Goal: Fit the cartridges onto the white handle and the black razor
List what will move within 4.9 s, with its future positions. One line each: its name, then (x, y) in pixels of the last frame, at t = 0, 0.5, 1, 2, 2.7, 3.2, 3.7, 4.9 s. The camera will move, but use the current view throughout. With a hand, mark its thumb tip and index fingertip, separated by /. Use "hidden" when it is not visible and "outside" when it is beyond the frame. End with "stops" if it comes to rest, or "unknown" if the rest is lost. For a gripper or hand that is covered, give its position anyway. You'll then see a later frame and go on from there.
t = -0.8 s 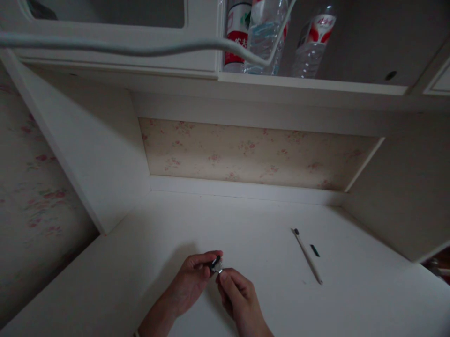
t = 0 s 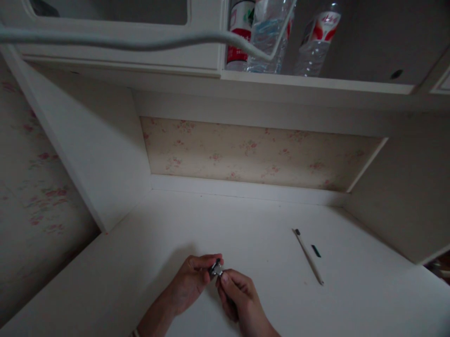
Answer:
left hand: (209, 276)/(213, 262) (208, 273)/(213, 260) (210, 270)/(217, 254) (211, 276)/(220, 262) (214, 281)/(220, 271) (210, 270)/(217, 257) (212, 269)/(218, 255) (212, 265)/(217, 254)

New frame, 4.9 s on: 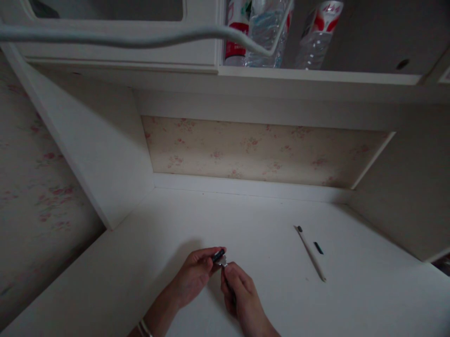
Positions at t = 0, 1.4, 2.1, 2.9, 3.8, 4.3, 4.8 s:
left hand: (213, 261)/(218, 250) (212, 265)/(218, 253) (212, 266)/(218, 254) (212, 264)/(216, 254) (212, 265)/(216, 253) (211, 270)/(216, 256) (212, 271)/(217, 263)

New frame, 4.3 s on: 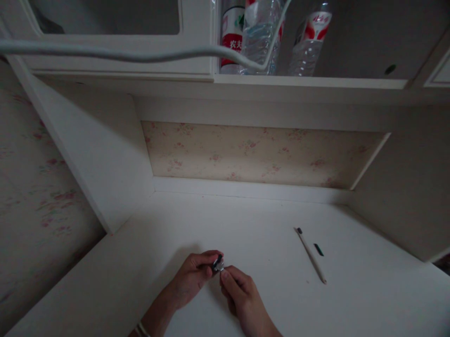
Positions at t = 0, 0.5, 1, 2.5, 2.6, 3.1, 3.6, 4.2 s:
dark razor cartridge: (217, 262) (216, 266) (212, 255) (217, 262) (216, 261) (215, 263) (215, 265) (219, 256)
left hand: (210, 273)/(215, 259) (212, 273)/(216, 266) (206, 259)/(213, 249) (211, 270)/(217, 256) (210, 270)/(217, 253) (211, 272)/(216, 263) (212, 271)/(217, 272) (214, 261)/(219, 252)
right hand: (222, 270)/(222, 290) (223, 268)/(226, 291) (224, 268)/(220, 289) (224, 267)/(223, 286) (223, 267)/(223, 287) (223, 268)/(221, 287) (226, 266)/(215, 284) (223, 264)/(216, 269)

